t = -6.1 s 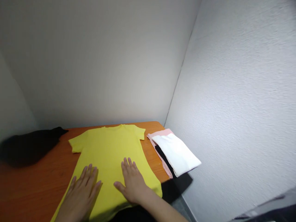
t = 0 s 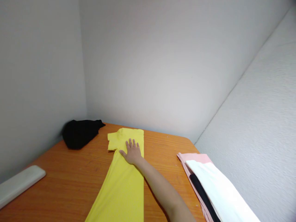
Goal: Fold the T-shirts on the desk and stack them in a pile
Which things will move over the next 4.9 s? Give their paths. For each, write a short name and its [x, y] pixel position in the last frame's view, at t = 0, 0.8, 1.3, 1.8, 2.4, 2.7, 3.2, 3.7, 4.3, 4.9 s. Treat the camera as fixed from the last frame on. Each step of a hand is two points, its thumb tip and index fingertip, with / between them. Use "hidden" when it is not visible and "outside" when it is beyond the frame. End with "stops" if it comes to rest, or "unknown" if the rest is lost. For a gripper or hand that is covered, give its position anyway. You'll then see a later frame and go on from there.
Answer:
yellow T-shirt: [127, 176] [127, 176] [127, 176] [127, 176] [131, 151] [132, 150] [133, 150] [133, 150] [131, 152] [131, 153]
right hand: [121, 150]/[127, 141] [127, 148]/[130, 140] [126, 144]/[130, 136] [120, 143]/[124, 133] [123, 140]/[125, 132] [119, 144]/[124, 134] [123, 143]/[124, 135] [129, 142]/[127, 139] [127, 145]/[124, 144] [127, 151]/[126, 148]

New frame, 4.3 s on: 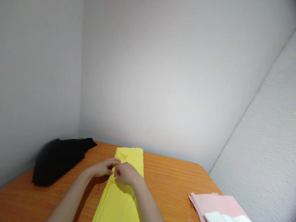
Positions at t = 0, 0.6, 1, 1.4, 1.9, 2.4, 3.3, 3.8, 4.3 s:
yellow T-shirt: [122, 192] [122, 193] [122, 195] [118, 221] outside outside outside outside outside
left hand: [112, 176]/[120, 168] [106, 186]/[120, 166] [105, 186]/[120, 166] [109, 183]/[122, 168] [113, 214]/[121, 193] outside unknown
right hand: [118, 179]/[115, 177] [117, 187]/[117, 182] [116, 189]/[117, 181] [117, 191]/[116, 181] outside outside unknown

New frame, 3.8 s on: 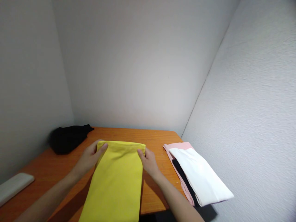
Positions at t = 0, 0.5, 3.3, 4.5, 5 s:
yellow T-shirt: [117, 180] [117, 176] [202, 171] [184, 154] [184, 154]
left hand: [107, 146]/[107, 147] [108, 144]/[108, 141] [182, 148]/[176, 145] [154, 152]/[154, 141] [68, 145]/[73, 143]
right hand: [138, 153]/[139, 151] [134, 148]/[138, 143] [224, 179]/[226, 181] unknown

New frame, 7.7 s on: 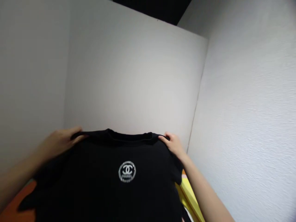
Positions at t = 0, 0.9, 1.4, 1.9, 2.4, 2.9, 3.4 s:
black T-shirt with white logo: [116, 188] [119, 188] [119, 188] [116, 200] [115, 201] [110, 208] [107, 218]
right hand: [160, 137]/[164, 141] [136, 175]/[139, 167] [136, 182]/[139, 172] [145, 173]/[148, 170] [152, 175]/[153, 180] [151, 177]/[153, 185] [151, 182]/[152, 181]

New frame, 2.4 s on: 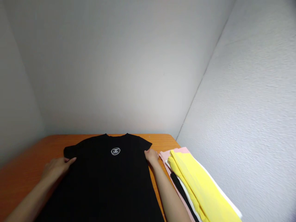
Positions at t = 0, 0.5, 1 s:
black T-shirt with white logo: [107, 180] [102, 187] [98, 198]
right hand: [146, 151]/[147, 154] [145, 153]/[148, 159] [146, 157]/[146, 156]

